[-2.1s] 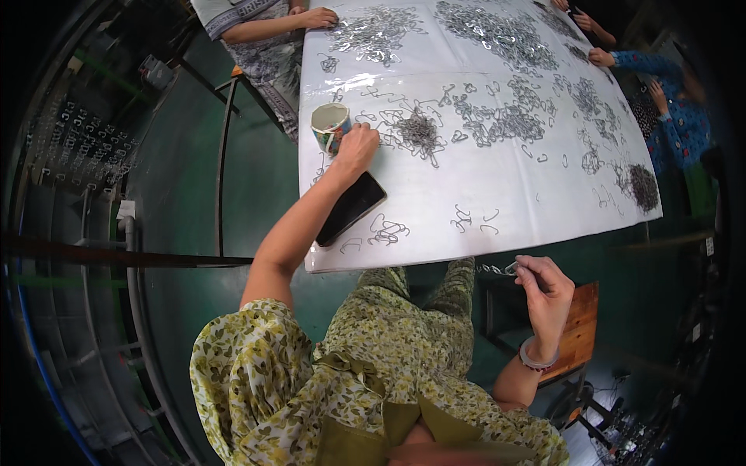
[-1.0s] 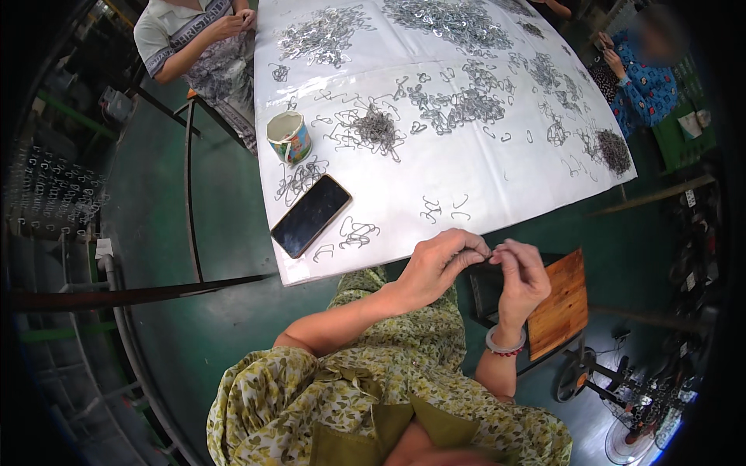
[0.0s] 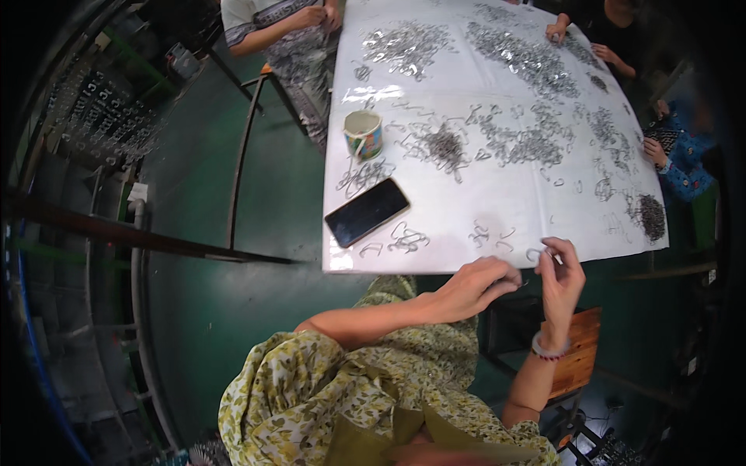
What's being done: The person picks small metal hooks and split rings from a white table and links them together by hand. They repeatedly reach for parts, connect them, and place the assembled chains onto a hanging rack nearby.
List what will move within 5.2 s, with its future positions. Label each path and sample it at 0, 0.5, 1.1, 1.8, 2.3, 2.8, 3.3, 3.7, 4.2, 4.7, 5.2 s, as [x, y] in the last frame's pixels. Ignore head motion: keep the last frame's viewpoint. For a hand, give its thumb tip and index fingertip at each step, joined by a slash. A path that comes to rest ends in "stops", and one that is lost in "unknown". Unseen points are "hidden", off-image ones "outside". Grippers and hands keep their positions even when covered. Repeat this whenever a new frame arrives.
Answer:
chain of metal hooks and clips: [521, 283] [518, 286] [517, 293] [502, 294] [518, 287] [522, 288] [502, 294] [517, 295] [538, 289] [511, 297] [510, 297]
left hand: [511, 289]/[513, 281] [500, 269]/[501, 252] [410, 161]/[411, 153] [516, 264]/[519, 256] [515, 278]/[516, 274] [514, 288]/[514, 284] [498, 292]/[501, 288] [509, 297]/[511, 290] [528, 293]/[528, 286] [431, 123]/[427, 118] [392, 124]/[394, 123]
right hand: [542, 252]/[543, 240] [537, 287]/[551, 284] [537, 294]/[541, 287] [517, 293]/[522, 285] [522, 292]/[529, 287] [528, 291]/[536, 285] [544, 180]/[541, 178] [548, 235]/[548, 231] [545, 289]/[566, 264] [527, 296]/[540, 294] [523, 301]/[534, 295]

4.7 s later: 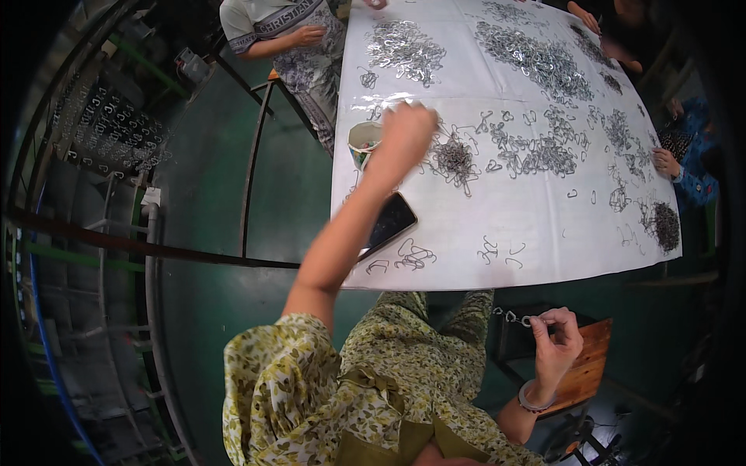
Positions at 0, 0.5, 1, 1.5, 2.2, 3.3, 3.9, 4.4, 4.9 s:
chain of metal hooks and clips: [515, 317] [514, 317] [499, 328] [491, 319] [481, 321] [484, 322] [511, 315] [524, 308] [531, 305]
left hand: [435, 133]/[431, 128] [396, 132]/[398, 131] [403, 123]/[404, 124] [409, 134]/[410, 130] [375, 188]/[375, 180] [426, 157]/[424, 155] [503, 318]/[507, 311] [515, 311]/[520, 303] [521, 309]/[524, 303]
right hand: [532, 316]/[545, 315] [528, 321]/[539, 315] [511, 332]/[519, 329] [509, 330]/[517, 326] [507, 323]/[512, 320] [502, 324]/[507, 320] [510, 317]/[514, 309] [523, 313]/[528, 308] [575, 258]/[576, 246]

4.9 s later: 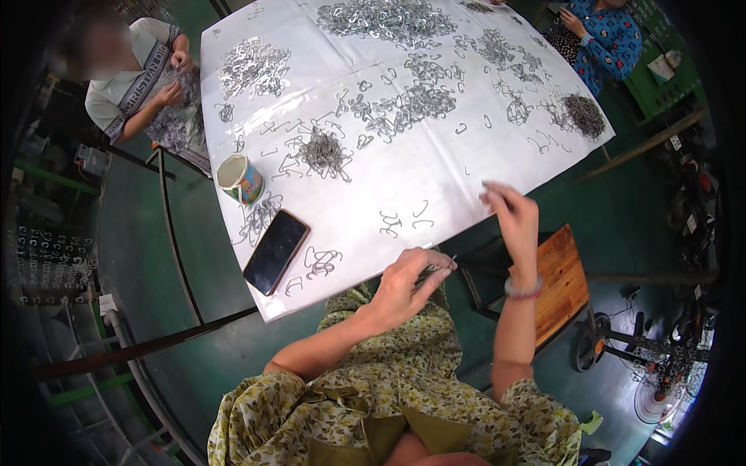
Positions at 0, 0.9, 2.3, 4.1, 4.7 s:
chain of metal hooks and clips: [452, 263] [447, 263] [429, 277] outside hidden
left hand: [444, 272]/[444, 265] [439, 277]/[438, 269] [362, 214]/[363, 211] [448, 229]/[453, 224] [448, 232]/[452, 225]
right hand: [487, 194]/[483, 182] [458, 250]/[462, 243] [435, 278]/[441, 278] unknown

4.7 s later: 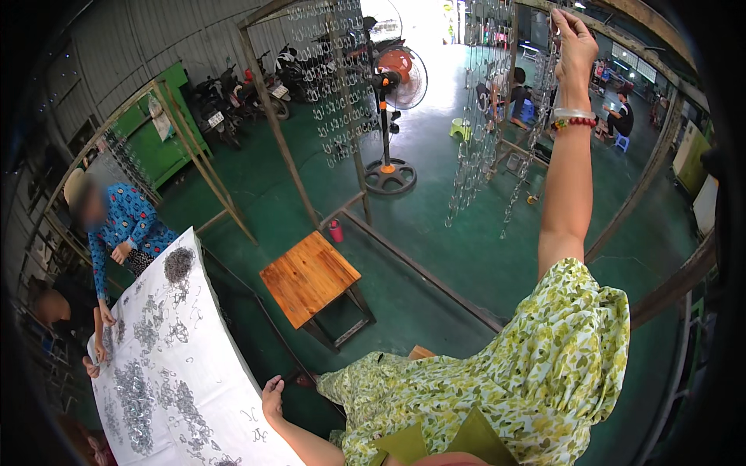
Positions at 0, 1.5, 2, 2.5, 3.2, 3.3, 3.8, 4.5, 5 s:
chain of metal hooks and clips: hidden hidden hidden [238, 461] [234, 441] [236, 441] [238, 449] [241, 436] [242, 453]
left hand: [281, 381]/[279, 376] [302, 406]/[303, 406] outside [243, 465]/[242, 465] [238, 442]/[239, 444] [240, 443]/[240, 445] [241, 451]/[243, 451] [237, 446]/[237, 445] [240, 456]/[241, 455]

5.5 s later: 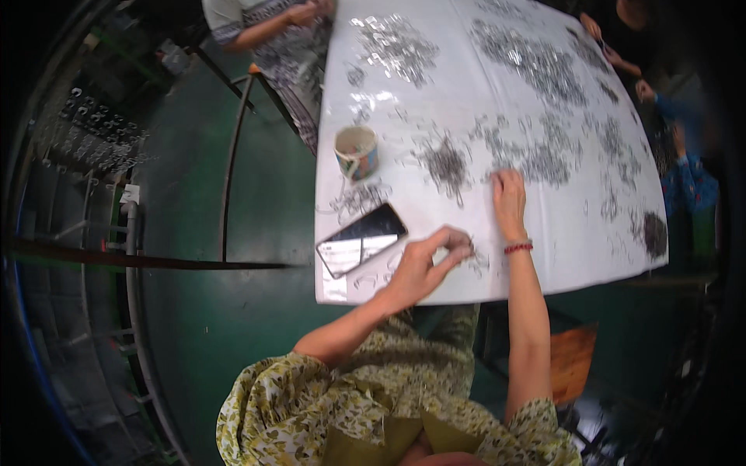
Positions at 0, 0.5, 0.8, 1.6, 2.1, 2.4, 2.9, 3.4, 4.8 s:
chain of metal hooks and clips: [470, 246] [498, 263] [496, 264] [505, 288] [505, 320] [514, 324] [510, 337] [503, 353] [505, 361]
left hand: [464, 254]/[463, 250] [491, 269]/[490, 261] [483, 265]/[482, 250] [402, 160]/[400, 161] [503, 309]/[504, 301] [508, 325]/[512, 317] [499, 339]/[503, 334] [491, 351]/[496, 346] [496, 358]/[501, 352]
right hand: [493, 178]/[493, 175] [514, 253]/[515, 223] [515, 258]/[517, 250] [516, 288]/[520, 284] [512, 319]/[519, 308] [509, 325]/[515, 322] [521, 221]/[519, 207] [497, 198]/[497, 194] [515, 247]/[517, 243]

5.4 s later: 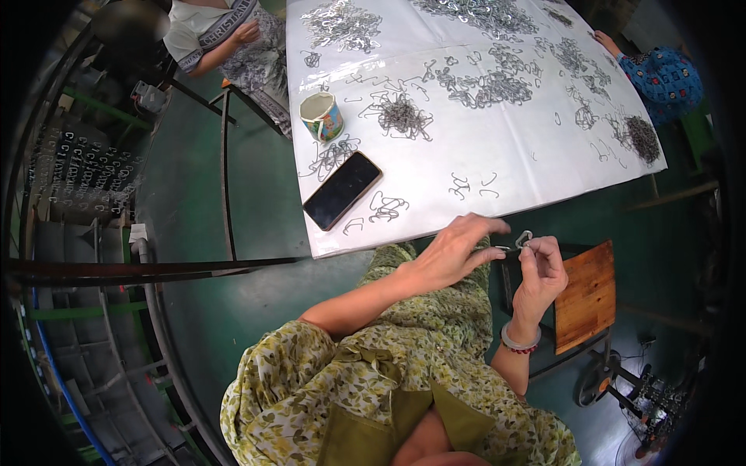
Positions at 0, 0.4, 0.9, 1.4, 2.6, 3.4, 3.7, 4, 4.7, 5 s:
chain of metal hooks and clips: [513, 247] [511, 244] [510, 241] [506, 244] [487, 238] [504, 241] [506, 240] [501, 238] [496, 242] [489, 252]
left hand: [494, 246]/[498, 220] [393, 139]/[390, 136] [490, 223]/[489, 221] [505, 234]/[504, 226] [479, 239]/[479, 234] [494, 246]/[494, 236] [489, 245]/[489, 234] [453, 175]/[456, 158] [421, 108]/[419, 101] [472, 188]/[475, 190]
right hand: [521, 250]/[527, 248] [521, 254]/[526, 255] [512, 253]/[517, 253] [503, 253]/[508, 249] [495, 151]/[492, 142] [512, 234]/[518, 230] [513, 241]/[531, 241] [513, 240]/[529, 239] [513, 243]/[527, 243] [498, 251]/[512, 250]

